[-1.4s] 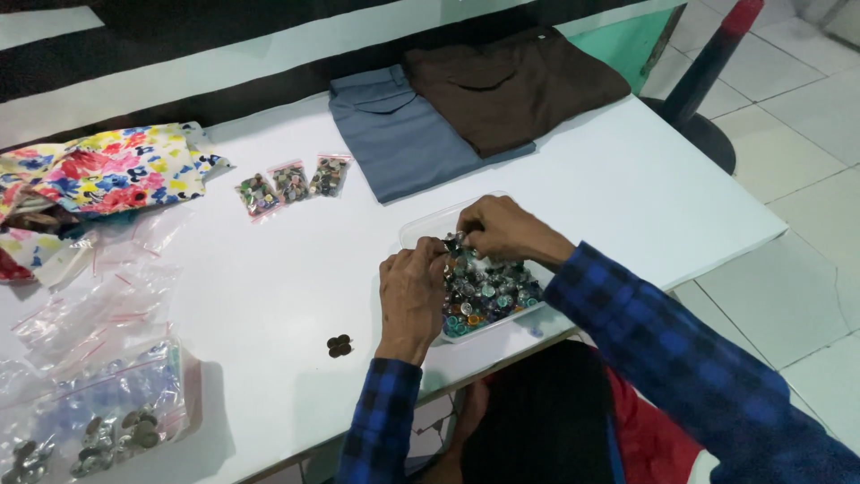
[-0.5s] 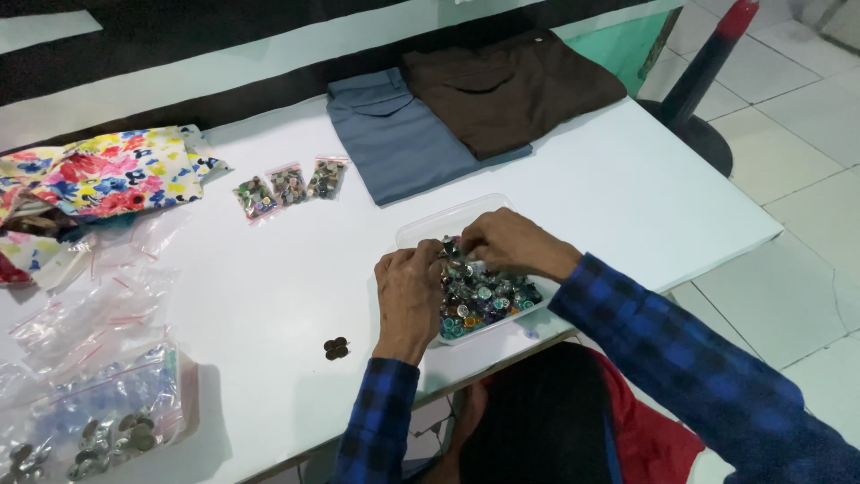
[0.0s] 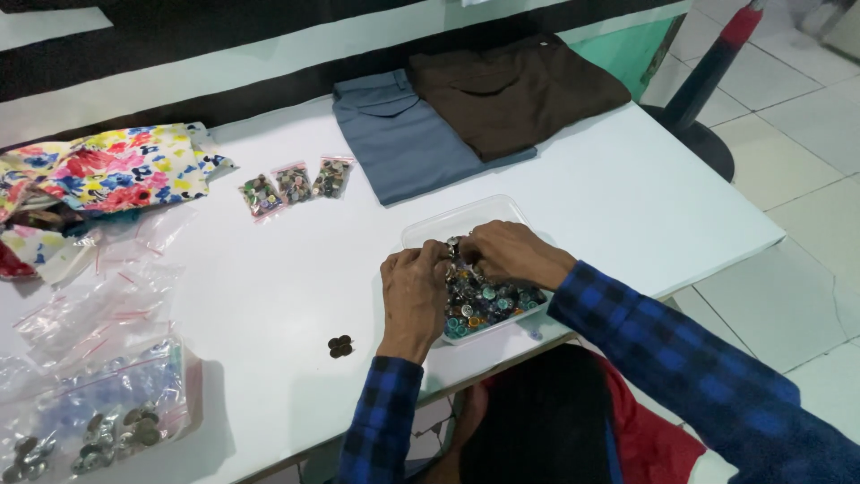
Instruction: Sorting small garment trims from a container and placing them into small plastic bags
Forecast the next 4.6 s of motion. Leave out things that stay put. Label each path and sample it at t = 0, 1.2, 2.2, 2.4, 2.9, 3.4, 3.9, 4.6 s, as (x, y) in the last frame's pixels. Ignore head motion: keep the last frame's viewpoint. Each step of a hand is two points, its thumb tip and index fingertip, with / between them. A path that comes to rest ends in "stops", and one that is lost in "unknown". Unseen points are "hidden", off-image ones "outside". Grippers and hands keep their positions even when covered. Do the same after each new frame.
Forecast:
left hand: (443, 264)/(445, 258) (447, 260)/(447, 257) (316, 378)/(318, 370) (322, 370)/(322, 359) (315, 370)/(307, 359) (318, 372)/(311, 362) (322, 371)/(311, 359) (450, 281)/(457, 272)
right hand: (476, 265)/(474, 258) (465, 249)/(457, 243) (340, 363)/(334, 356) (336, 361)/(332, 356) (337, 360)/(339, 346) (345, 361)/(342, 348) (344, 364)/(345, 349) (490, 253)/(478, 246)

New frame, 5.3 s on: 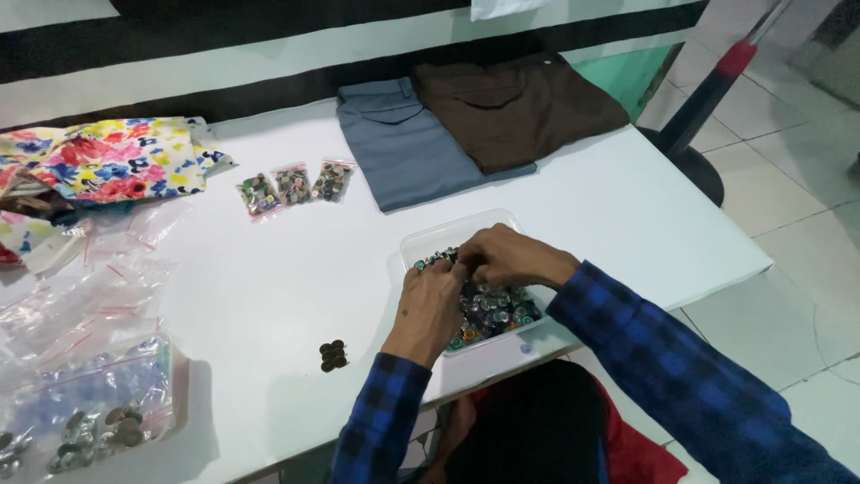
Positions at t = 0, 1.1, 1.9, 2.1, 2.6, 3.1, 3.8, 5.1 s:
left hand: (447, 308)/(460, 279) (448, 295)/(468, 269) (472, 291)/(471, 266) (468, 287)/(468, 266) (468, 285)/(472, 270) (465, 288)/(476, 280) (458, 291)/(472, 270) (470, 291)/(477, 281)
right hand: (474, 278)/(468, 278) (485, 271)/(481, 270) (483, 274)/(473, 269) (485, 276)/(471, 263) (482, 273)/(461, 261) (508, 285)/(500, 272) (523, 272)/(516, 270) (519, 294)/(509, 289)

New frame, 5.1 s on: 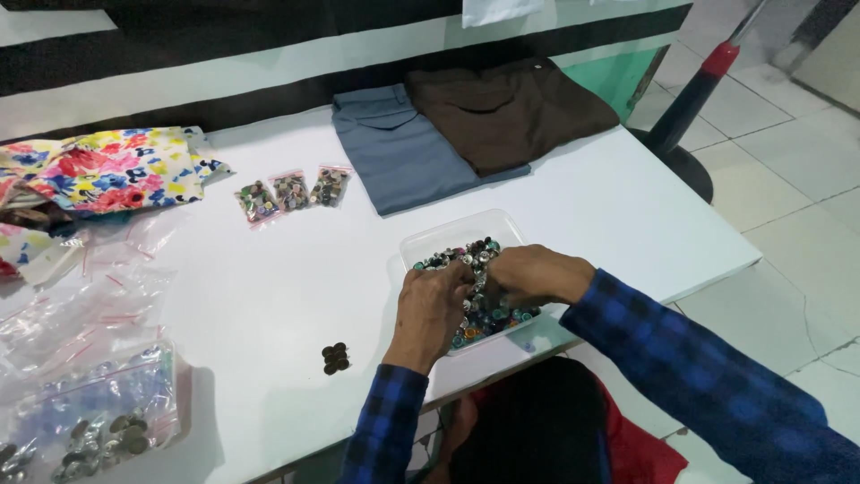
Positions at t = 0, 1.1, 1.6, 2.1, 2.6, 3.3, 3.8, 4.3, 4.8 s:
left hand: (466, 290)/(473, 279) (463, 290)/(468, 284) (462, 290)/(467, 284) (462, 291)/(468, 285) (463, 289)/(467, 281) (454, 277)/(455, 277) (345, 363)/(344, 357) (322, 384)/(312, 368) (320, 380)/(311, 365)
right hand: (514, 291)/(503, 286) (496, 285)/(496, 280) (484, 270)/(478, 274) (477, 281)/(460, 281) (482, 270)/(463, 272) (462, 269)/(450, 253) (361, 354)/(354, 347) (337, 370)/(332, 366) (337, 368)/(333, 359)

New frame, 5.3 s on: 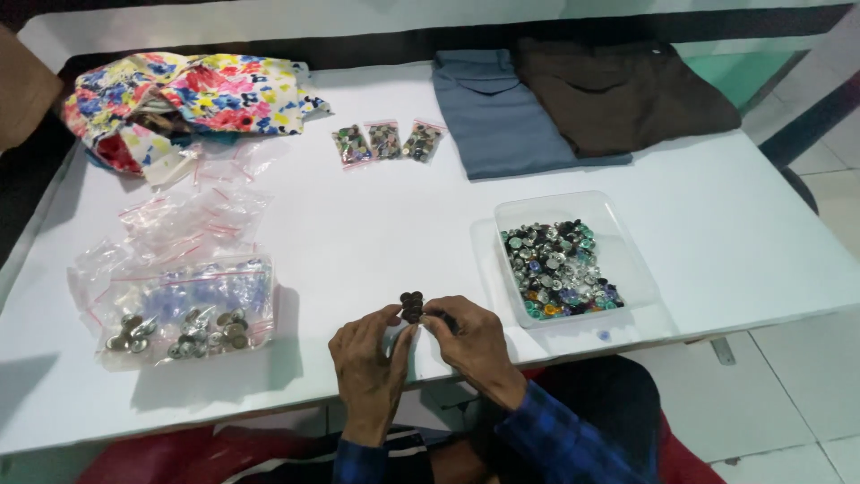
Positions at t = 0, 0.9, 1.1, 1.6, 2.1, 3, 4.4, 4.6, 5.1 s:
left hand: (410, 329)/(400, 309) (530, 276)/(542, 274) (513, 269)/(531, 261) (525, 264)/(537, 256) (486, 296)/(491, 288) (389, 334)/(385, 317) (188, 225)/(187, 220) (170, 218)/(182, 220) (181, 214)/(186, 206)
right hand: (426, 317)/(425, 308) (587, 287)/(563, 282) (584, 273)/(578, 263) (548, 261)/(545, 250) (499, 295)/(493, 279) (403, 325)/(414, 293) (151, 212)/(170, 216) (151, 221)/(180, 232) (170, 210)/(175, 209)

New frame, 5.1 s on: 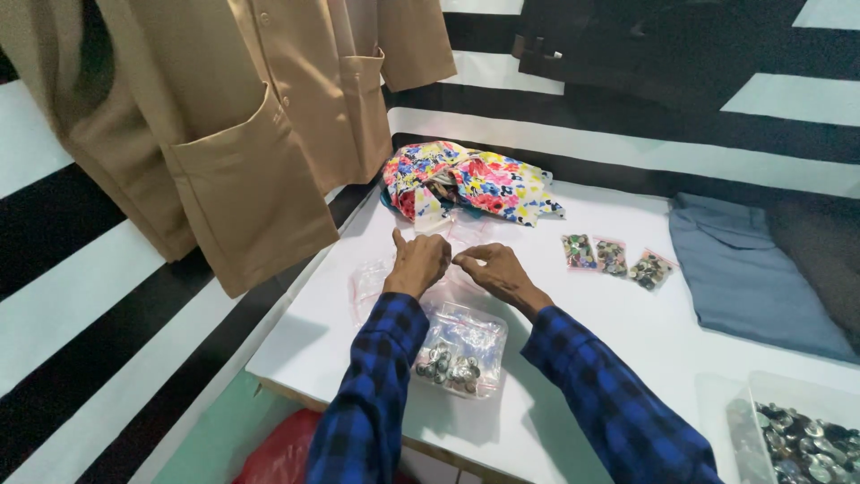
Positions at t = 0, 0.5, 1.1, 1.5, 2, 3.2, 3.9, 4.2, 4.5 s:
small clear zip bag: (450, 265) (502, 253) (656, 327) (692, 398) (651, 414) (641, 442) (603, 432) (608, 426) (603, 425)
left hand: (444, 260)/(447, 255) (502, 241)/(504, 236) (643, 334)/(615, 315) (703, 400)/(703, 412) (609, 430)/(633, 420) (608, 455)/(622, 454) (591, 441)/(593, 425) (592, 435)/(596, 416) (589, 434)/(591, 416)
right hand: (458, 258)/(454, 257) (530, 239)/(524, 236) (691, 338)/(683, 330) (701, 414)/(684, 413) (719, 439)/(674, 426) (686, 469)/(663, 446) (644, 454)/(636, 448) (644, 454)/(638, 444) (635, 452)/(628, 443)

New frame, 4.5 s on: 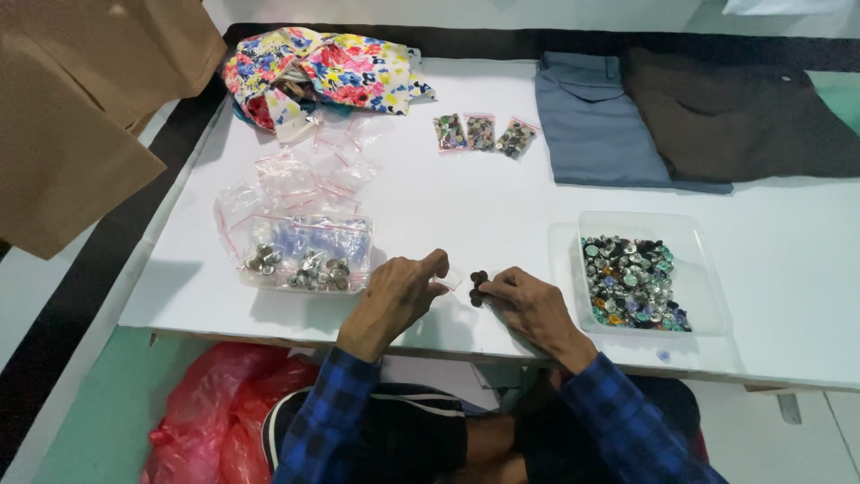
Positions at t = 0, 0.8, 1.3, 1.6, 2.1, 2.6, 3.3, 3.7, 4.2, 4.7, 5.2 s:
small clear zip bag: (451, 284) (447, 288) (441, 287) (446, 288) (447, 291) (435, 290) (438, 295) (439, 297) (438, 288) (436, 290) (446, 298)
left hand: (441, 293)/(441, 279) (443, 296)/(445, 273) (432, 294)/(432, 277) (437, 295)/(437, 277) (439, 295)/(439, 274) (428, 292)/(426, 273) (435, 291)/(433, 274) (436, 293)/(432, 276) (429, 289)/(425, 272) (429, 292)/(424, 276) (448, 297)/(439, 277)
right hand: (489, 298)/(484, 293) (465, 277)/(456, 270) (480, 294)/(475, 270) (494, 283)/(486, 271) (483, 281)/(475, 264) (481, 275)/(469, 259) (484, 273)/(473, 262) (455, 275)/(442, 260) (469, 302)/(467, 292) (478, 290)/(478, 283) (456, 276)/(443, 270)

